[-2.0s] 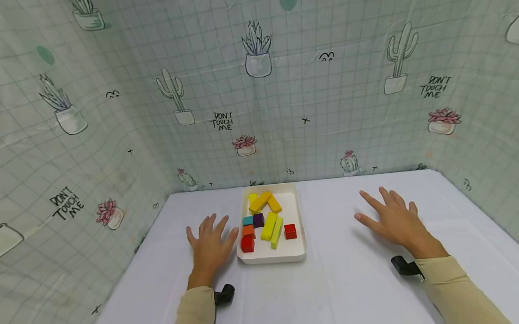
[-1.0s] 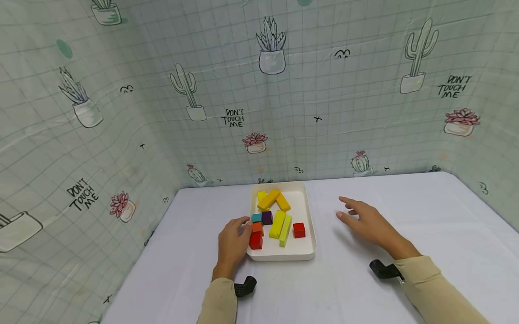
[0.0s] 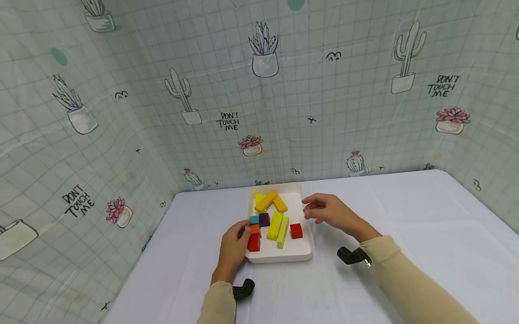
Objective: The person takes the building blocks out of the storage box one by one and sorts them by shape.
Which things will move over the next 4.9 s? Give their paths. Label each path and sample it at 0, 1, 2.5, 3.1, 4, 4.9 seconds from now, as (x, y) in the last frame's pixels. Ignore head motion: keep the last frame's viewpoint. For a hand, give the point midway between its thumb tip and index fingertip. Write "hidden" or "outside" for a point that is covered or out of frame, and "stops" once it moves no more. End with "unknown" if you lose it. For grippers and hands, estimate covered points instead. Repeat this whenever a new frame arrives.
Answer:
red cube block: (296, 231) (296, 231) (296, 231) (292, 228) (292, 217) (309, 207)
right hand: (305, 207) (293, 221) (294, 227) (293, 223) (293, 212) (310, 200)

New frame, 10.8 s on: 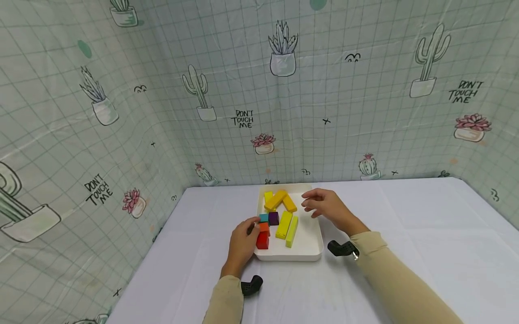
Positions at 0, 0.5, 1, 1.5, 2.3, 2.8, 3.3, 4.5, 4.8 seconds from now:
purple cube block: (273, 219) (273, 219) (273, 219) (273, 219) (273, 219) (274, 219) (275, 216) (284, 204) (292, 203)
right hand: (305, 199) (296, 201) (287, 203) (281, 205) (275, 211) (275, 217) (276, 216) (286, 203) (294, 202)

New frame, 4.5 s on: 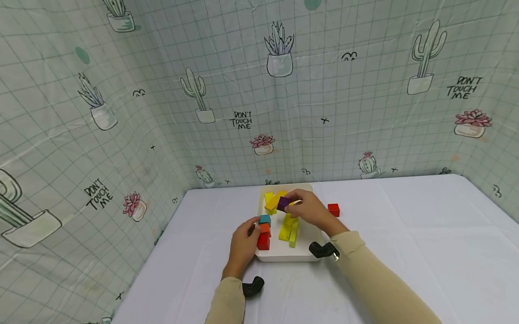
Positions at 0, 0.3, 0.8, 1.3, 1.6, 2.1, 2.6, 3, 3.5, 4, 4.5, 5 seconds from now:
purple cube block: (284, 204) (292, 203) (305, 199) (316, 198) (326, 197) (341, 197) (348, 201) (350, 202) (348, 207) (346, 210) stops
right hand: (286, 203) (294, 202) (307, 197) (317, 194) (328, 193) (343, 193) (350, 197) (351, 199) (349, 202) (347, 205) stops

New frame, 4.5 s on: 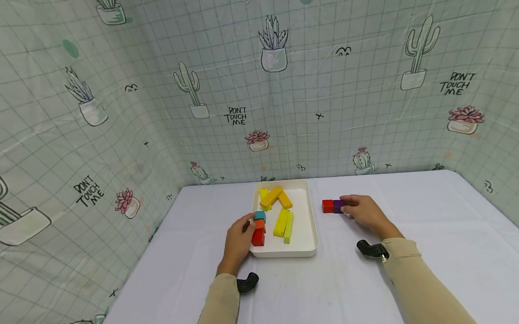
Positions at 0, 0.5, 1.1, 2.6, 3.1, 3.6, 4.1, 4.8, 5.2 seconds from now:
red cube block: (258, 238) (258, 238) (258, 238) (258, 238) (258, 238) (258, 241) (259, 241) (262, 233) (271, 223)
right hand: (341, 202) (341, 202) (340, 190) (266, 225) (263, 234) (263, 238) (262, 238) (267, 232) (273, 223)

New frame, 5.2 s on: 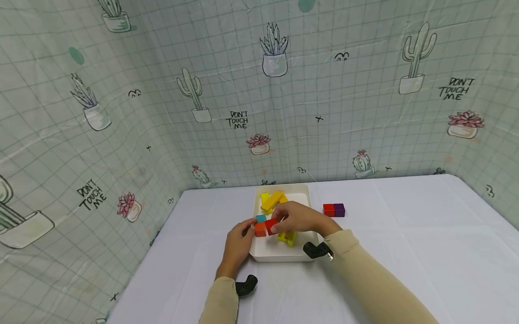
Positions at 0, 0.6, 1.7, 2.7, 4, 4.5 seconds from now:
red cube block: (272, 227) (285, 216) (322, 206) (348, 202) (350, 208) (350, 210)
right hand: (274, 226) (287, 214) (322, 203) (349, 197) (352, 204) (352, 206)

